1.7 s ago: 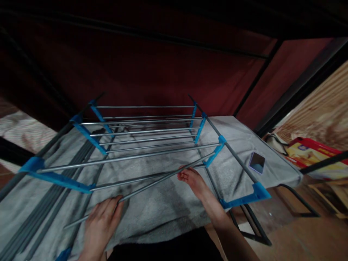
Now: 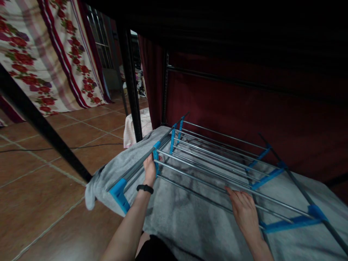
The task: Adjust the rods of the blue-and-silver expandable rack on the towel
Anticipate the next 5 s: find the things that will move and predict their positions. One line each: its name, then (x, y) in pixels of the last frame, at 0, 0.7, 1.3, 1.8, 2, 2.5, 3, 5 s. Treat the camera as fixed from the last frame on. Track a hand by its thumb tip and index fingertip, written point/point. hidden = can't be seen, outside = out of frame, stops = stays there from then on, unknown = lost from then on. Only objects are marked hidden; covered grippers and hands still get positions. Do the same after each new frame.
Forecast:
left hand: (151, 151)/(157, 157) (153, 151)/(160, 159) (154, 151)/(160, 160) (157, 152)/(159, 155) stops
right hand: (234, 200)/(225, 188) (230, 200)/(225, 187) (177, 178)/(171, 167) (161, 164)/(160, 158) (161, 164)/(160, 159) (159, 163)/(159, 158) (161, 163)/(160, 163) (160, 161)/(160, 162)

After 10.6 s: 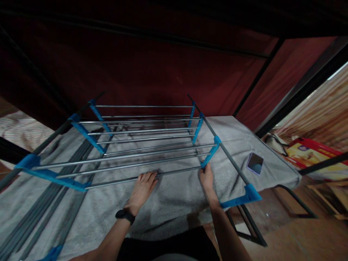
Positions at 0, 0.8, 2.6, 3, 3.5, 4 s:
left hand: (156, 179)/(157, 174) (161, 175)/(163, 173) (161, 176)/(163, 173) (136, 185)/(137, 179) unknown

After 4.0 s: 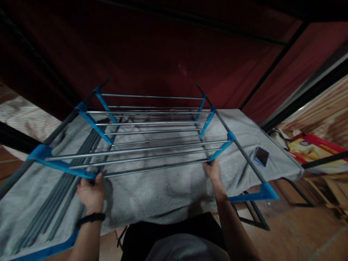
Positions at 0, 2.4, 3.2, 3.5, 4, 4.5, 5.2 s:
left hand: (102, 175)/(96, 180) (105, 181)/(90, 181) (107, 182)/(90, 182) (107, 182)/(91, 182) (109, 182)/(92, 183) (108, 182)/(89, 181) (109, 182)/(93, 182)
right hand: (204, 160)/(208, 156) (199, 172)/(210, 161) (129, 148)/(126, 148) (123, 152)/(123, 147) (124, 150)/(125, 146) (122, 151)/(123, 147) (121, 151)/(123, 147)

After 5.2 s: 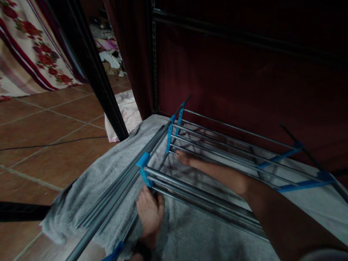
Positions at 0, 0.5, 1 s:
right hand: (173, 161)/(175, 157) (172, 161)/(173, 156) (190, 172)/(185, 170)

